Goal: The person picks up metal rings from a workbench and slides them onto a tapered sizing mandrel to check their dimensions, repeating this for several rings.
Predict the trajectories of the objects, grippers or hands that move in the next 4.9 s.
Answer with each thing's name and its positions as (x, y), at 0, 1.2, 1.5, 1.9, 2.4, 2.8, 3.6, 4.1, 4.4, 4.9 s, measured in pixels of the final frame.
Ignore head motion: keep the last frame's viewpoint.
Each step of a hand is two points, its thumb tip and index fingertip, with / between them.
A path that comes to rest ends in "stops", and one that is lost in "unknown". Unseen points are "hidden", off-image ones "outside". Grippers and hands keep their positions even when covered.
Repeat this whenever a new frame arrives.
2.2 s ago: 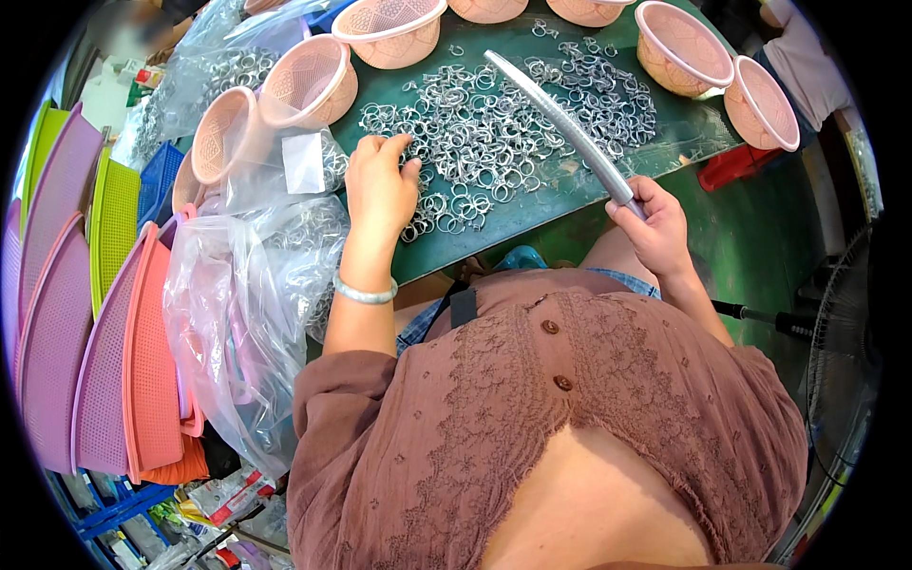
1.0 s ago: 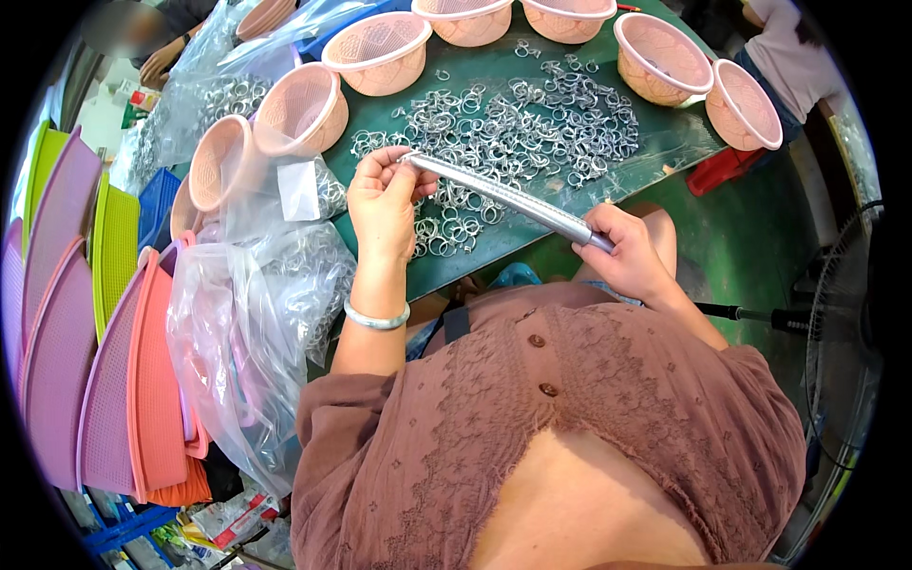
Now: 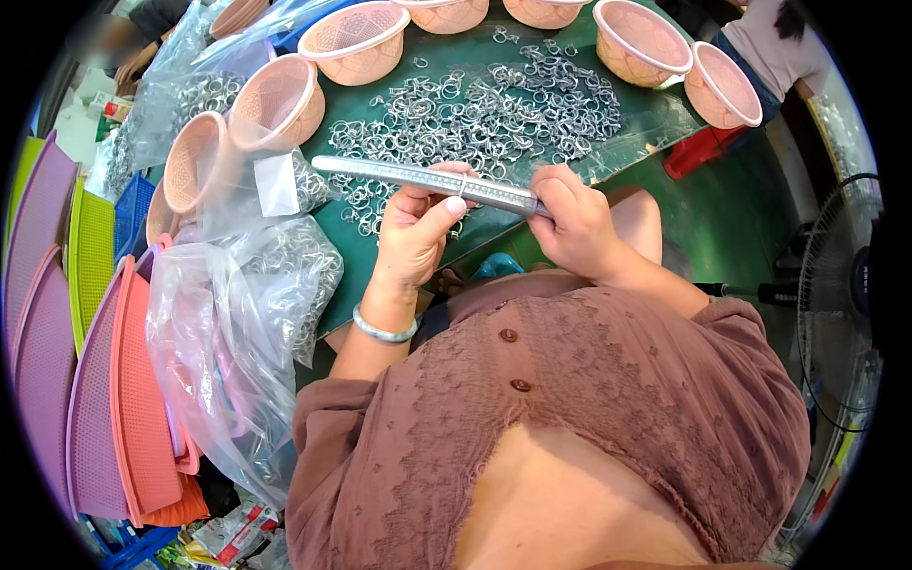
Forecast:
tapered metal ring sizing mandrel: (435, 181) (524, 133) (530, 126) (525, 136) (480, 159) (460, 177) (450, 202) (534, 143) (544, 128) (534, 133)
silver metal ring: (463, 185) (336, 170) hidden hidden hidden hidden hidden hidden hidden hidden
silver metal ring: hidden hidden hidden (411, 86) (460, 148) (481, 182) (466, 203) hidden hidden hidden
left hand: (459, 202)/(463, 169) (322, 168)/(328, 155) (415, 111)/(398, 103) (412, 98)/(414, 87) (464, 159)/(480, 134) (482, 193)/(496, 163) (466, 202)/(462, 182) (372, 116)/(375, 107) (422, 93)/(419, 81) (408, 75)/(405, 87)
right hand: (536, 211)/(542, 200) (576, 208)/(583, 202) (577, 202)/(583, 197) (574, 205)/(584, 203) (555, 212)/(565, 204) (547, 215)/(555, 203) (540, 231)/(548, 218) (585, 211)/(593, 205) (592, 198)/(602, 196) (582, 201)/(593, 199)

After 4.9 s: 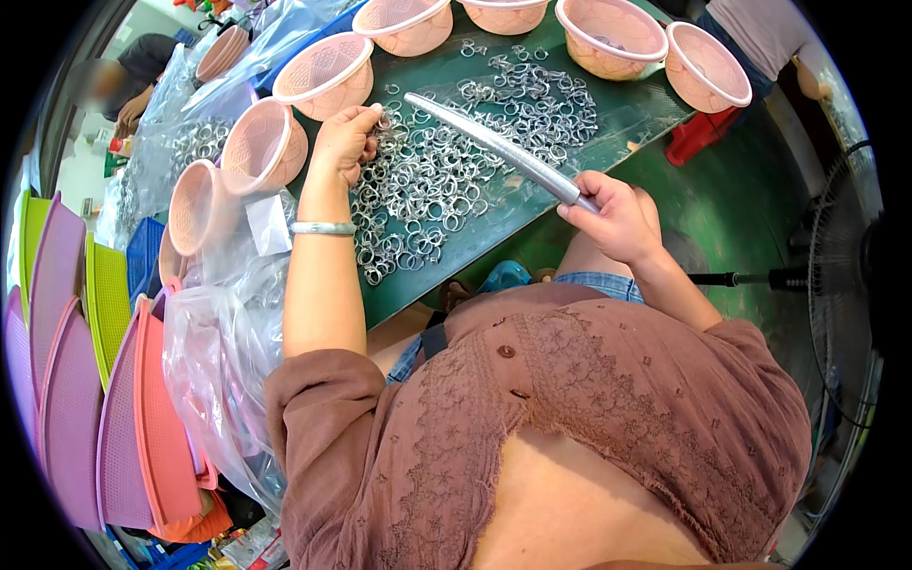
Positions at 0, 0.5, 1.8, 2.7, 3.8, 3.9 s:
tapered metal ring sizing mandrel: (506, 148) (503, 151) (507, 149) (510, 149) (452, 188) (452, 191)
silver metal ring: hidden hidden hidden (379, 118) (478, 194) (477, 194)
left hand: (380, 104)/(379, 116) (363, 101)/(365, 108) (344, 107)/(351, 101) (376, 118)/(376, 117) (480, 213)/(491, 183) (479, 214)/(490, 183)
right hand: (562, 211)/(574, 208) (557, 212)/(569, 210) (559, 210)/(571, 207) (560, 212)/(571, 211) (545, 217)/(554, 207) (545, 218)/(553, 207)

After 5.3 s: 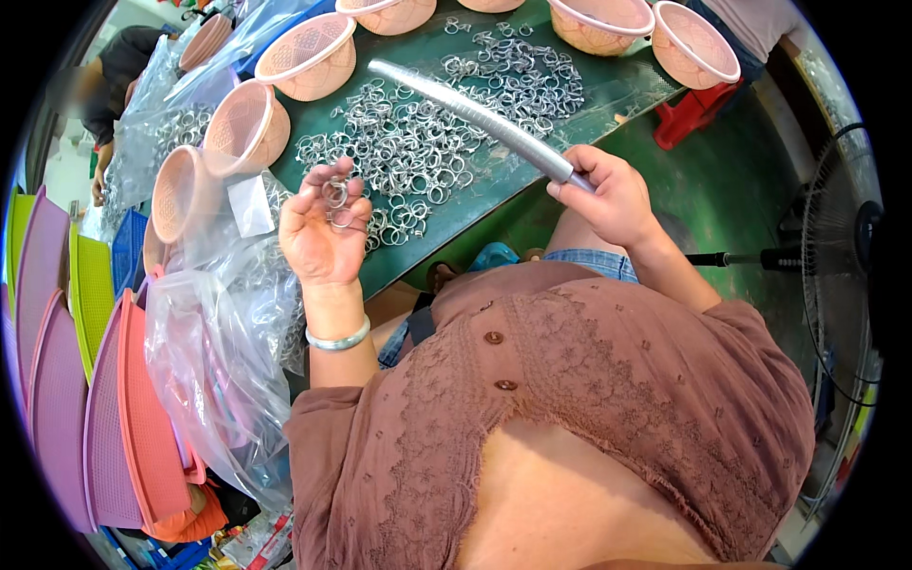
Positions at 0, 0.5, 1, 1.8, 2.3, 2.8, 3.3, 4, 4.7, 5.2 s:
tapered metal ring sizing mandrel: (487, 120) (490, 129) (497, 127) (496, 125) (493, 128) (492, 130) (497, 129) (504, 122) (511, 118) (514, 118)
left hand: (309, 178)/(323, 166) (436, 173)/(443, 162) (412, 137)/(409, 131) (400, 125)/(395, 114) (405, 126)/(399, 122) (374, 96)/(381, 100) (374, 103)/(379, 107) (219, 128)/(231, 133) (169, 189)/(169, 196) (181, 164)/(179, 174)

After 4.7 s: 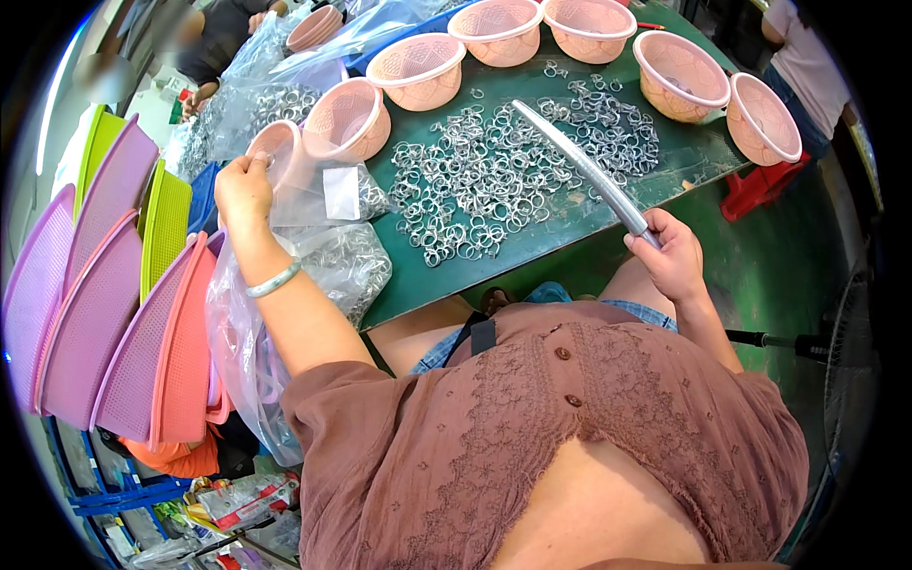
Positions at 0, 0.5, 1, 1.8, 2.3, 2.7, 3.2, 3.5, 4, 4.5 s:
tapered metal ring sizing mandrel: (591, 168) (594, 169) (627, 198) (673, 191) (579, 154) (535, 135) (498, 124) (566, 112) (587, 102) (538, 116)
left hand: (266, 156)/(264, 162) (285, 137)/(280, 145) (690, 30)/(693, 48) outside/(606, 4) (429, 249)/(422, 230) (475, 252)/(469, 218) (466, 232)/(443, 206) (469, 229)/(449, 196) (421, 200)/(421, 190) (442, 207)/(440, 198)
right hand: (629, 238)/(635, 236) (632, 242)/(638, 238) (655, 267)/(665, 268) (684, 267)/(688, 269) (596, 245)/(592, 240) (546, 208)/(535, 187) (510, 186)/(500, 170) (567, 163)/(560, 148) (587, 160)/(577, 144) (561, 189)/(554, 179)

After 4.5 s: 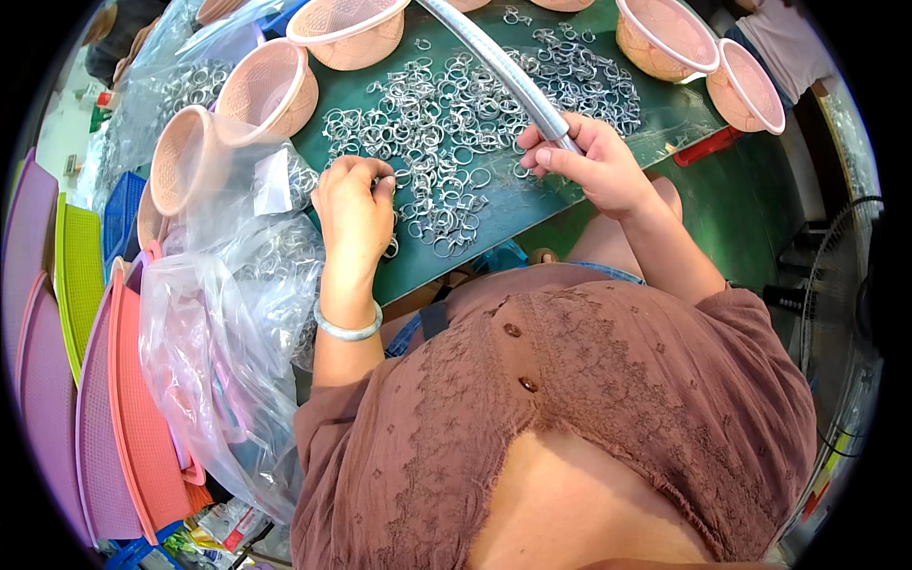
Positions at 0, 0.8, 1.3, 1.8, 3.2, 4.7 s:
tapered metal ring sizing mandrel: (507, 68) (479, 162) (436, 179) (421, 193) (462, 163) (497, 184)
silver metal ring: hidden (344, 143) (467, 185) (453, 195) hidden hidden
silver metal ring: hidden hidden hidden hidden (399, 231) (361, 163)
left hand: (389, 183)/(385, 172) (320, 143)/(343, 140) (462, 186)/(464, 164) (457, 219)/(455, 170) (399, 242)/(392, 235) (348, 165)/(372, 158)
right hand: (539, 155)/(528, 142) (566, 217)/(573, 206) (540, 211)/(552, 197) (532, 211)/(542, 203) (541, 224)/(542, 217) (583, 230)/(592, 216)

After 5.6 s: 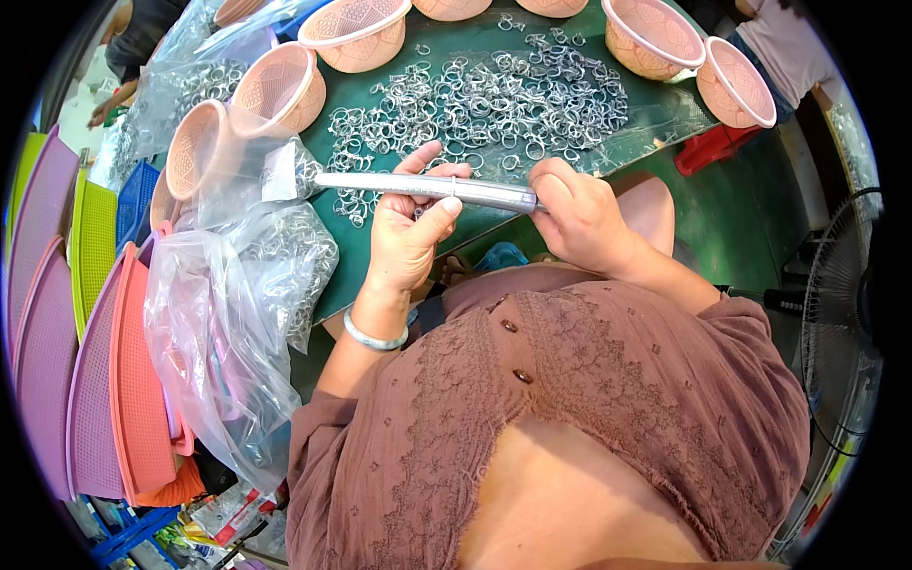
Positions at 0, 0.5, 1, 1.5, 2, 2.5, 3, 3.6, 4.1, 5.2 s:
tapered metal ring sizing mandrel: (430, 187) (433, 190) (428, 178) (487, 137) (444, 144) (473, 127) (493, 123) (503, 159) (462, 161) (500, 154)
silver metal ring: (455, 187) (461, 190) (413, 176) hidden hidden hidden hidden hidden hidden hidden
silver metal ring: hidden hidden hidden hidden hidden (411, 149) (420, 147) (382, 125) (473, 164) hidden
left hand: (457, 200)/(436, 148) (463, 206)/(437, 144) (404, 177)/(375, 134) (404, 183)/(404, 179) (443, 196)/(432, 186) (418, 154)/(423, 156) (409, 142)/(414, 149) (364, 122)/(389, 136) (464, 165)/(472, 147) (334, 114)/(361, 110)
right hand: (536, 208)/(544, 198) (542, 206)/(548, 200) (529, 212)/(537, 194) (562, 192)/(569, 184) (503, 206)/(507, 206) (526, 194)/(528, 194) (546, 191)/(548, 190) (582, 213)/(590, 203) (554, 205)/(566, 192) (578, 210)/(587, 200)

